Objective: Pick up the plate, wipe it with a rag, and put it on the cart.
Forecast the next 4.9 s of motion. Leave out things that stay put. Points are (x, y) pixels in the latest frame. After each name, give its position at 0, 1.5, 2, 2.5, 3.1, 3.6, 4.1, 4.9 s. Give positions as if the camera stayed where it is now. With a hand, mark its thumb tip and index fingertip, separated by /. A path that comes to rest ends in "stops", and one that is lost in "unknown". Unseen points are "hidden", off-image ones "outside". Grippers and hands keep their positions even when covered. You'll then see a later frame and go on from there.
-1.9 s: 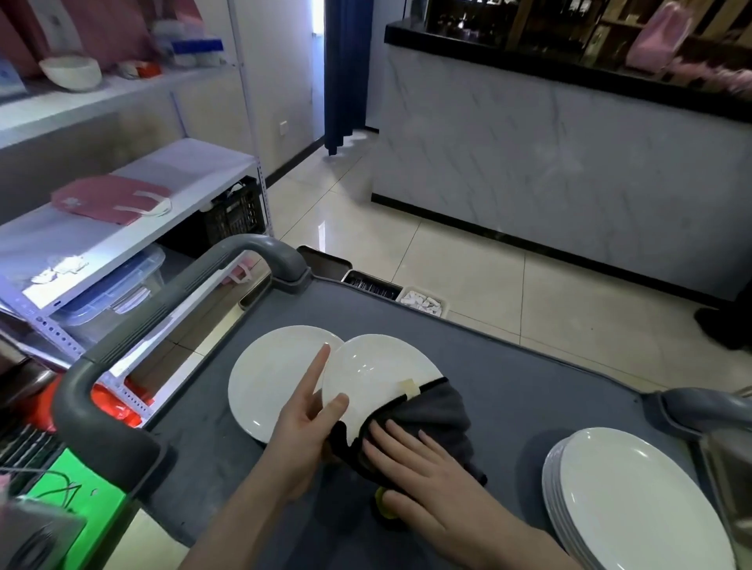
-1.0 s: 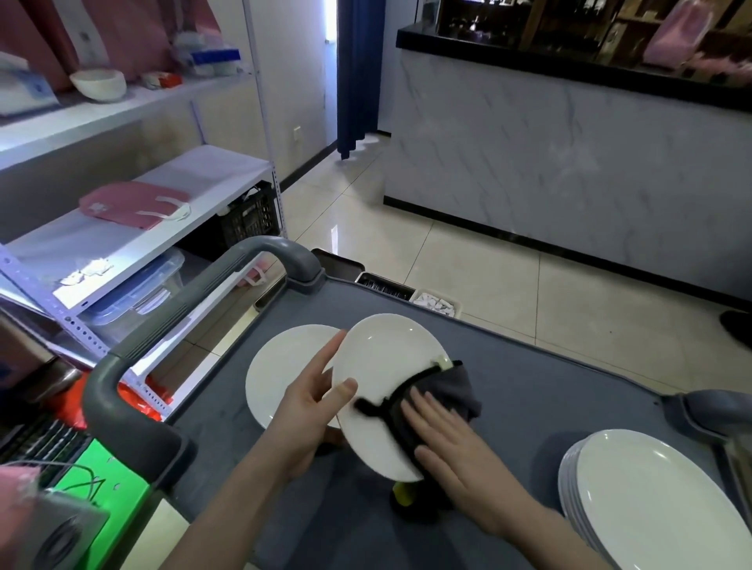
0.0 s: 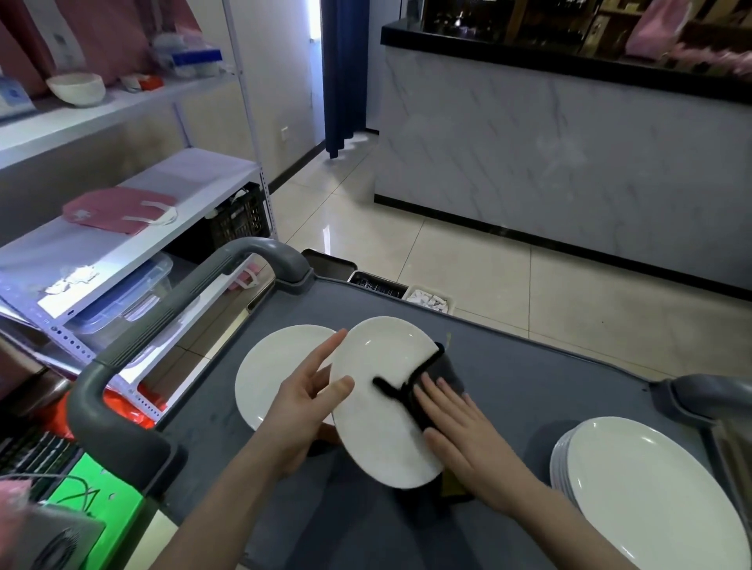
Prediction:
round white plate: (390, 402) (396, 396) (377, 396) (386, 376) (407, 381) (424, 424) (429, 400) (424, 395)
dark grey and yellow rag: (432, 400) (424, 402) (423, 423) (439, 441) (451, 450) (456, 451) (476, 453) (463, 449)
left hand: (349, 378)/(347, 333) (369, 374)/(369, 332) (341, 386)/(333, 340) (340, 376)/(331, 329) (360, 380)/(357, 328) (396, 385)/(436, 363) (378, 368)/(394, 365) (385, 355)/(393, 358)
right hand: (425, 429)/(414, 386) (369, 412)/(357, 368) (407, 381)/(404, 342) (449, 391)/(456, 383) (457, 395)/(464, 377) (457, 389)/(447, 371) (488, 392)/(483, 374) (479, 389)/(470, 367)

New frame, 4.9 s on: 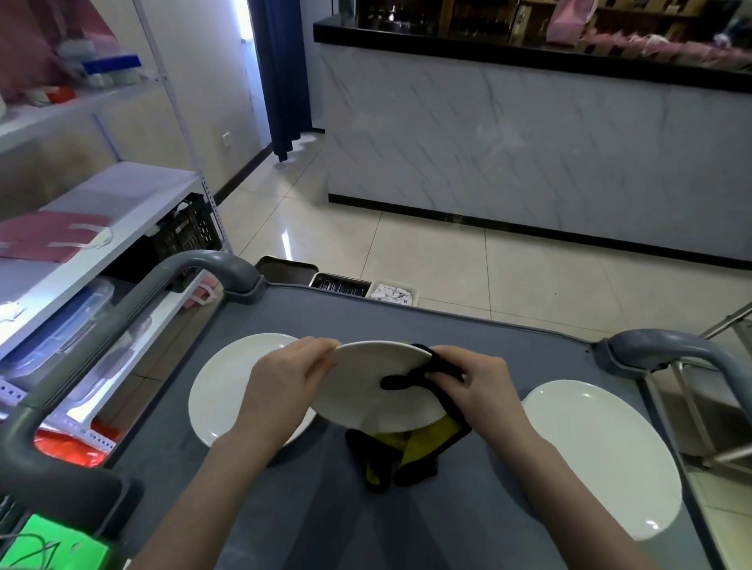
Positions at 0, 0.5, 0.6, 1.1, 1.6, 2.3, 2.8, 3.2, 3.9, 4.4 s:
round white plate: (376, 387) (380, 393) (379, 393) (382, 390) (379, 396) (377, 401) (383, 405) (385, 396) (386, 389) (388, 401)
dark grey and yellow rag: (418, 433) (426, 436) (429, 438) (419, 439) (409, 439) (412, 441) (405, 442) (419, 443) (424, 440) (433, 433)
left hand: (333, 352)/(342, 355) (324, 372)/(332, 369) (330, 362)/(339, 362) (328, 378)/(327, 387) (358, 367)/(358, 360) (356, 372)/(359, 367) (370, 373)/(372, 372) (340, 372)/(346, 373) (332, 363)/(341, 365) (345, 378)/(352, 374)
right hand: (429, 372)/(418, 353) (434, 373)/(425, 353) (429, 371)/(421, 352) (433, 369)/(423, 351) (421, 371)/(410, 353) (418, 377)/(408, 359) (409, 379)/(391, 365) (435, 375)/(423, 356) (437, 373)/(429, 352) (436, 380)/(427, 360)

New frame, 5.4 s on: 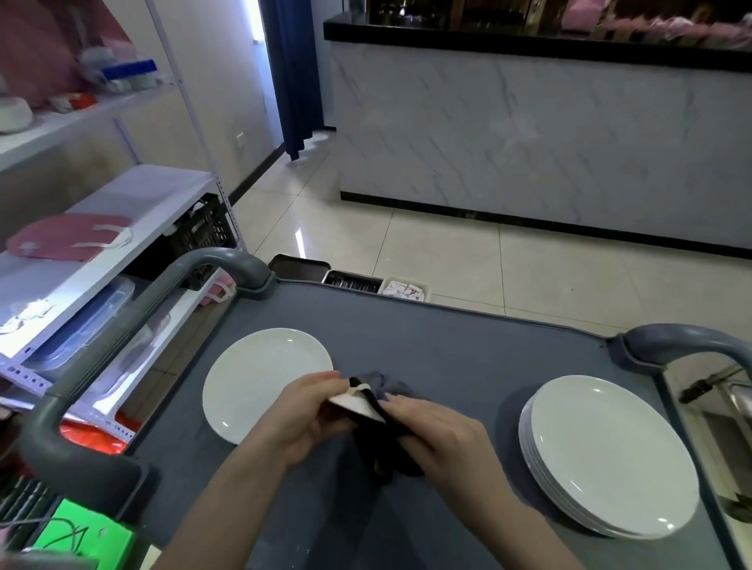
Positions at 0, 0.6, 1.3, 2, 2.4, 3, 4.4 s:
round white plate: (362, 408) (356, 406) (343, 402) (344, 393) (322, 368) (378, 368) (575, 456)
dark grey and yellow rag: (385, 429) (384, 373) (367, 364) (377, 361) (392, 397) (385, 402) (385, 402)
left hand: (348, 385)/(353, 377) (328, 415)/(315, 351) (317, 409)/(306, 341) (309, 400)/(288, 333) (290, 370)/(272, 314) (336, 353)/(333, 335) (522, 413)/(534, 398)
right hand: (402, 432)/(384, 403) (358, 389)/(341, 352) (348, 376)/(338, 337) (380, 365)/(367, 331) (378, 420)/(369, 389) (435, 390)/(427, 371) (696, 488)/(691, 465)

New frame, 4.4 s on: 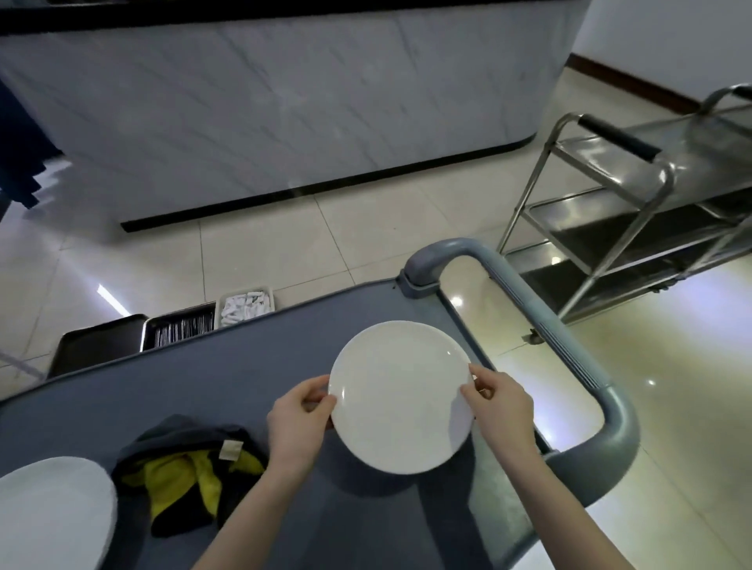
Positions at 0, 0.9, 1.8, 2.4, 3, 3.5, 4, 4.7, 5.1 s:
round white plate: (402, 396) (401, 391) (437, 361) stops
round white plate: (45, 523) (45, 523) (45, 523) (80, 532) (79, 537) (99, 504) (72, 521) (63, 541) (130, 452)
dark grey and yellow rag: (188, 472) (188, 472) (188, 472) (188, 472) (188, 472) (188, 472) (188, 472) (174, 467) (150, 423)
left hand: (329, 399)/(333, 379) (341, 386)/(347, 368) outside outside outside outside outside outside outside
right hand: (467, 382)/(460, 365) (471, 373)/(464, 356) (117, 504)/(110, 479) (74, 535)/(81, 487) (83, 539)/(81, 493) (114, 497)/(93, 456) (107, 462)/(91, 435) (126, 400)/(160, 418) (130, 349)/(122, 376)

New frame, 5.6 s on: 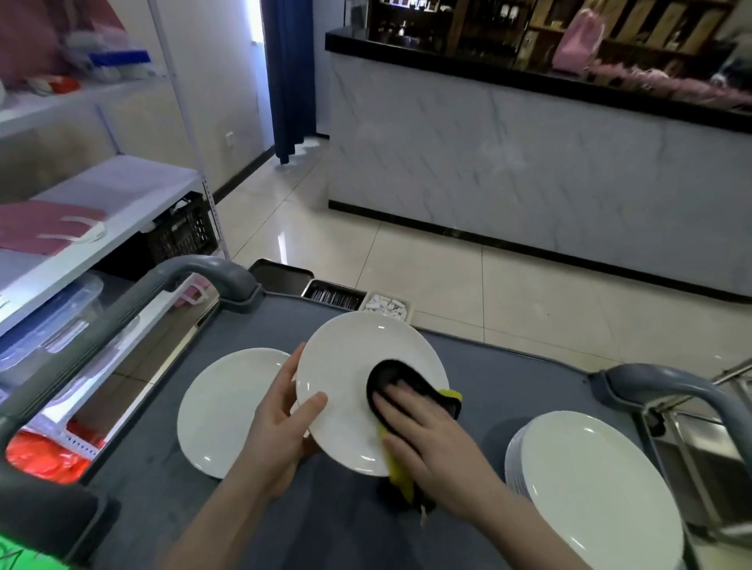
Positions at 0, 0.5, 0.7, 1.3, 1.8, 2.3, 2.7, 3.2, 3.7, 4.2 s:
round white plate: (371, 393) (349, 399) (344, 404) (340, 407) (335, 406) (338, 408) (327, 391) (344, 408) (364, 417) (337, 405)
dark grey and yellow rag: (411, 423) (386, 413) (382, 432) (368, 414) (386, 439) (354, 424) (374, 453) (392, 429) (370, 447) (394, 475)
left hand: (327, 395)/(312, 346) (307, 397)/(297, 351) (300, 402)/(286, 359) (316, 425)/(303, 370) (295, 398)/(289, 361) (301, 424)/(295, 364) (289, 401)/(278, 353) (305, 415)/(297, 367) (325, 416)/(322, 371) (287, 419)/(278, 371)
right hand: (383, 433)/(373, 390) (336, 457)/(313, 416) (356, 495)/(328, 456) (308, 468)/(291, 415) (355, 510)/(328, 465) (319, 396)/(312, 351) (343, 478)/(320, 435) (370, 394)/(368, 352) (330, 426)/(324, 377) (398, 423)/(409, 379)

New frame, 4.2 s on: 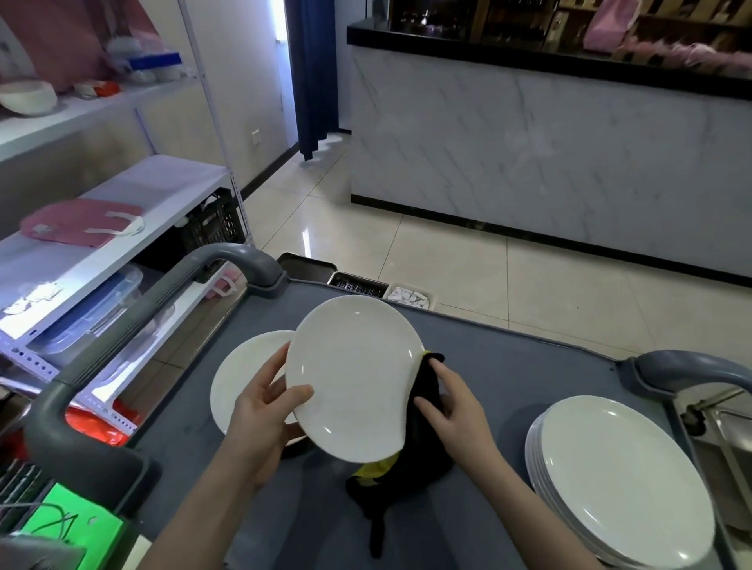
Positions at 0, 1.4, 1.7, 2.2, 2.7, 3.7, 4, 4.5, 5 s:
round white plate: (356, 378) (397, 399) (391, 404) (401, 406) (410, 400) (409, 389) (400, 398) stops
dark grey and yellow rag: (411, 447) (424, 442) (415, 442) (429, 446) stops
left hand: (309, 391)/(301, 345) (377, 375)/(407, 358) (395, 374)/(411, 358) (362, 382)/(367, 386) (362, 375)/(373, 376) (377, 352)/(384, 355) (398, 365)/(403, 362) (382, 361)/(387, 365) (355, 382)/(354, 390)
right hand: (417, 401)/(427, 358) (453, 389)/(444, 378) (445, 388)/(425, 371) (463, 399)/(451, 381) (472, 400)/(463, 378) (471, 391)/(457, 372) (456, 386)/(439, 366) (463, 386)/(448, 368) (470, 396)/(460, 377)

